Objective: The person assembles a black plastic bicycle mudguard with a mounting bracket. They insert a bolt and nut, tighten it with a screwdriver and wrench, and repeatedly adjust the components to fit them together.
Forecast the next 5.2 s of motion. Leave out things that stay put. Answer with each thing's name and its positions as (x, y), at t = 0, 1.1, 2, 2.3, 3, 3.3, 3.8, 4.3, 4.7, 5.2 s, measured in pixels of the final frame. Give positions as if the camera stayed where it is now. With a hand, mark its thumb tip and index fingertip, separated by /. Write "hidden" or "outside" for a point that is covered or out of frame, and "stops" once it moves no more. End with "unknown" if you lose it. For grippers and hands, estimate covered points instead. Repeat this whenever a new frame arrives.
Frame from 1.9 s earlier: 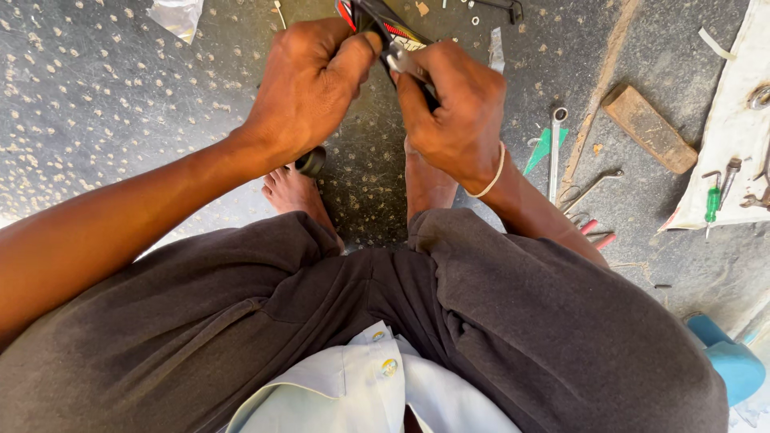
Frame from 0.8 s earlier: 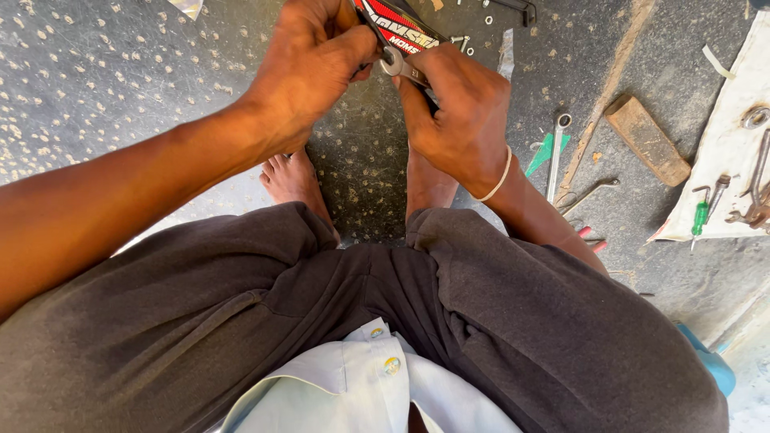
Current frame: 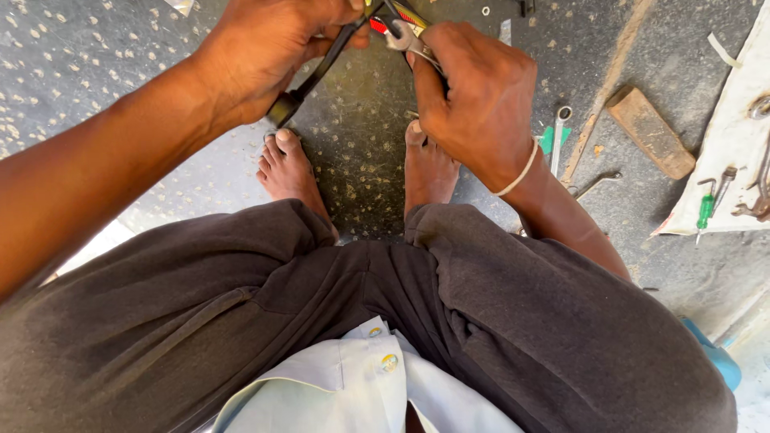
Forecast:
black plastic guard with red MOMSTAR decal: (403, 14) (463, 19) (439, 145) (504, 120) (445, 119) (420, 66) (490, 37) (524, 73) stops
black plastic guard with red MOMSTAR decal: (380, 22) (380, 22) (380, 22) (380, 22) (380, 22) (380, 22) (380, 22) (404, 11) (433, 17) (483, 23)
curved black mounting bracket: (319, 70) (280, 27) (442, 65) (530, 26) (383, 63) (356, 101) (310, 83) (304, 89) (332, 98) (363, 103)
small open-ended wrench: (419, 48) hidden (512, 46) (512, 46) (512, 46) (512, 46) hidden hidden hidden hidden
left hand: (347, 9)/(355, 14) outside (404, 68)/(411, 48) (387, 34)/(408, 33) (371, 51)/(391, 38) (394, 92)/(381, 72) (343, 56)/(321, 50) (337, 57)/(317, 52) (373, 84)/(356, 75) (401, 97)/(380, 91)
right hand: (421, 55)/(432, 59) (498, 69)/outside (443, 79)/(447, 39) (517, 52)/(528, 15) (440, 68)/(440, 37) (427, 83)/(435, 34) (471, 47)/(495, 24) (387, 43)/outside outside (413, 5)/outside

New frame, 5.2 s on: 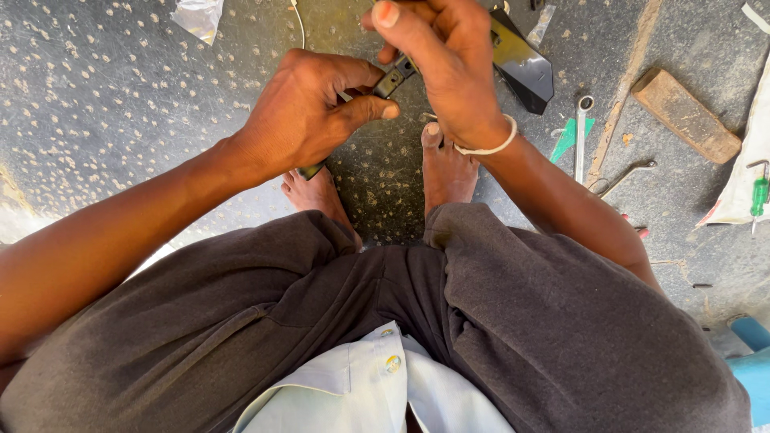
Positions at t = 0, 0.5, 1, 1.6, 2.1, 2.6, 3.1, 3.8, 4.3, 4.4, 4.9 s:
black plastic guard with red MOMSTAR decal: (407, 42) (424, 35) (432, 35) (445, 28) (481, 23) (614, 21) (555, 13) (580, 98) (580, 95) (581, 95) (571, 95)
curved black mounting bracket: (355, 118) (367, 117) hidden hidden hidden (392, 100) (369, 116) (360, 117) stops
left hand: (391, 109)/(372, 105) (406, 115)/(398, 81) (376, 97)/(379, 86) (372, 99)/(373, 82) (370, 108)/(372, 91) (386, 113)/(387, 88) (404, 112)/(396, 84) (398, 94)/(395, 72) (396, 90)/(393, 68) stops
right hand: (386, 21)/(377, 13) (427, 18)/(390, 24) (421, 54)/(400, 32) (425, 67)/(409, 48) (400, 105)/(408, 44) (439, 61)/(452, 13) (463, 22)/(470, 17) (441, 50)/(473, 56) (438, 51)/(472, 49) (438, 51)/(472, 52) (435, 53)/(467, 49)

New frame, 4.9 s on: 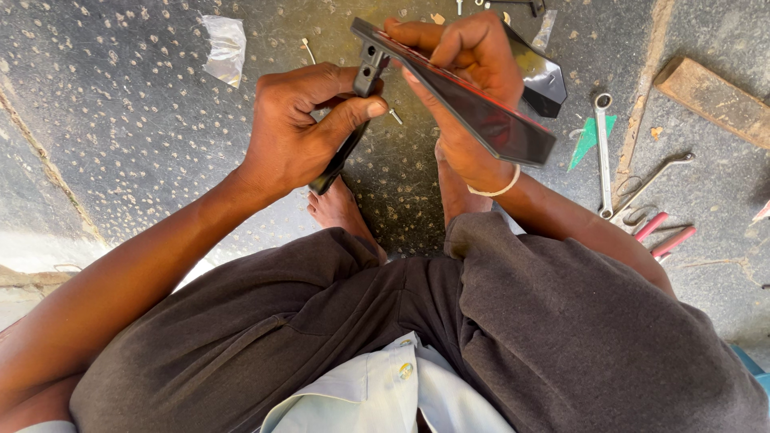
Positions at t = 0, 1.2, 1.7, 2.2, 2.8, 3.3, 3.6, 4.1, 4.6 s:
black plastic guard with red MOMSTAR decal: (457, 96) (424, 34) (421, 35) (422, 33) (440, 46) (463, 102) (460, 116) (452, 121) (456, 108)
curved black mounting bracket: (351, 135) (344, 139) (343, 141) (346, 141) (358, 140) (366, 148) (354, 178) (355, 176) (352, 169)
left hand: (378, 108)/(377, 87) (366, 109)/(365, 97) (365, 113)/(364, 101) (367, 113)/(365, 101) (370, 107)/(365, 106) (389, 148)/(375, 109) (384, 158)/(377, 117) (376, 151)/(370, 111) (384, 144)/(349, 71)
right hand: (411, 67)/(441, 58) (407, 59)/(416, 27) (406, 62)/(414, 33) (422, 52)/(414, 38) (415, 65)/(419, 46) (458, 121)/(445, 81) (475, 160)/(444, 102) (460, 165)/(438, 105) (446, 137)/(435, 91)

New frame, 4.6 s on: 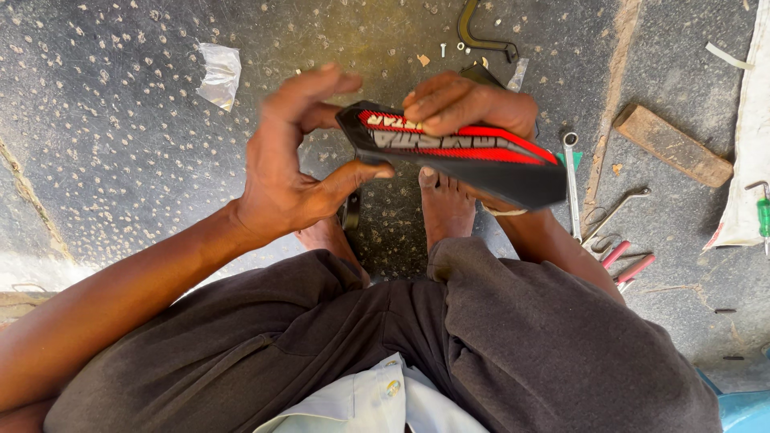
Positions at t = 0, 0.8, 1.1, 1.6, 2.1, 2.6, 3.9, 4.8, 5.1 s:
black plastic guard with red MOMSTAR decal: (455, 152) (316, 52) (305, 46) (373, 83) (365, 84) (335, 63) (319, 60) stops
curved black mounting bracket: (353, 198) (365, 136) (360, 120) (439, 92) (450, 89) (404, 64) (357, 59) stops
curved black mounting bracket: (469, 40) (469, 40) (469, 40) (469, 40) (469, 40) (469, 40) (469, 40) (358, 209) (368, 126)
left hand: (383, 176)/(356, 110) (350, 89)/(301, 82) (344, 97)/(300, 66) (367, 191)/(350, 133) (376, 204)/(360, 134) (350, 116)/(322, 71) (379, 109)/(391, 106) (365, 199)/(356, 184) (345, 107)/(350, 105)
right hand: (442, 175)/(434, 132) (367, 175)/(370, 123) (385, 134)/(391, 112) (438, 97)/(456, 69) (428, 110)/(410, 71) (412, 67)/(418, 44) (409, 102)/(419, 101) (394, 199)/(387, 189) (384, 138)/(392, 105)

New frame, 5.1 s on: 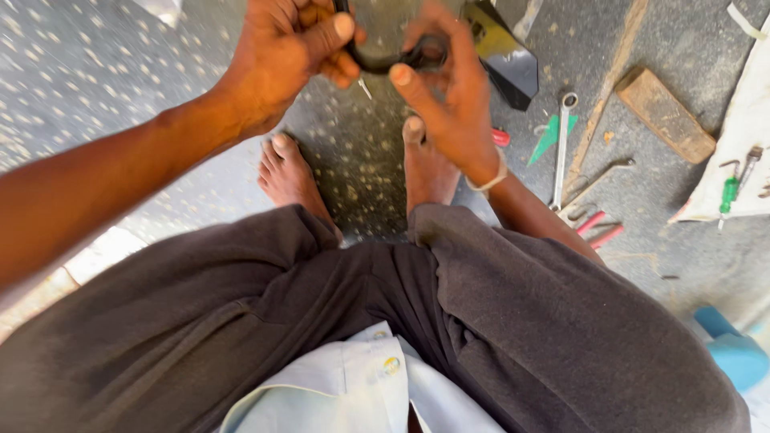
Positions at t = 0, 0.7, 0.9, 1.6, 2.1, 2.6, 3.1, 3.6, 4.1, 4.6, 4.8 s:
black plastic guard with red MOMSTAR decal: (502, 55) (502, 55) (540, 83) outside outside (315, 73) (467, 207) (381, 169) (269, 91) outside outside
curved black mounting bracket: (375, 63) (698, 17) (746, 59) outside (576, 100) (517, 105) (589, 113) (546, 111) (513, 126) (500, 97) (503, 78)
left hand: (349, 33)/(354, 33) (430, 52)/(437, 8) (486, 80)/(510, 41) (569, 10)/outside outside outside (473, 112)/(444, 123) (464, 65)/outside (532, 74)/outside outside (471, 16)/outside
right hand: (397, 80)/(410, 40) outside (729, 61)/(719, 59) outside (617, 96)/(609, 84) (550, 121)/(555, 96) (553, 113)/(560, 84) (558, 131)/(577, 98) (527, 150)/(553, 115) (514, 105)/(507, 80) (528, 83)/(516, 54)

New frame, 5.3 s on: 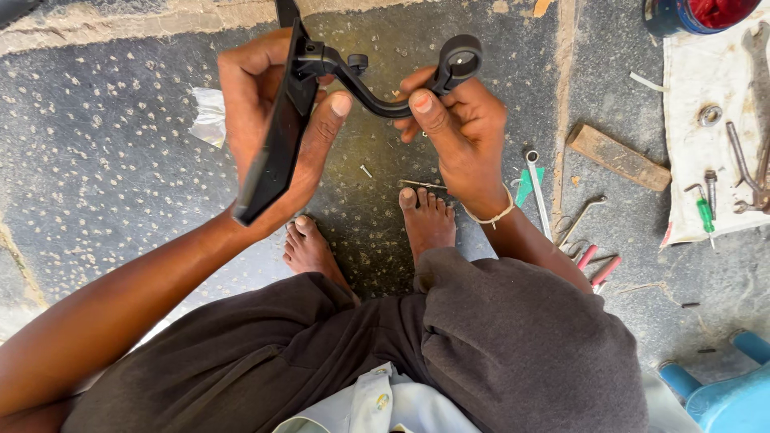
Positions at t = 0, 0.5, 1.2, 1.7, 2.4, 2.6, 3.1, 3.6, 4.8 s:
black plastic guard with red MOMSTAR decal: (279, 126) (263, 88) (366, 108) (365, 74) (230, 88) (243, 93) (274, 105) (304, 116) (349, 106)
curved black mounting bracket: (383, 106) (371, 105) (426, 80) (410, 94) (359, 110) (317, 126) (271, 167) (278, 197) (320, 232)
small silver bolt: (419, 110) (419, 110) (419, 110) (419, 110) (419, 110) (419, 110) (419, 110) (413, 95) (304, 139)
left hand: (347, 99)/(298, 61) (338, 96)/(308, 50) (338, 92)/(314, 47) (339, 91)/(309, 50) (322, 75)/(323, 61) (294, 62)/(306, 58) (289, 110)/(286, 114) (319, 166)/(330, 123) (366, 155)/(363, 122)
right hand: (420, 98)/(408, 85) (400, 102)/(386, 95) (407, 95)/(391, 98) (406, 97)/(384, 101) (373, 117)/(367, 103) (344, 164)/(345, 129) (445, 111)/(442, 102) (436, 99)/(437, 96) (378, 133)/(364, 138)

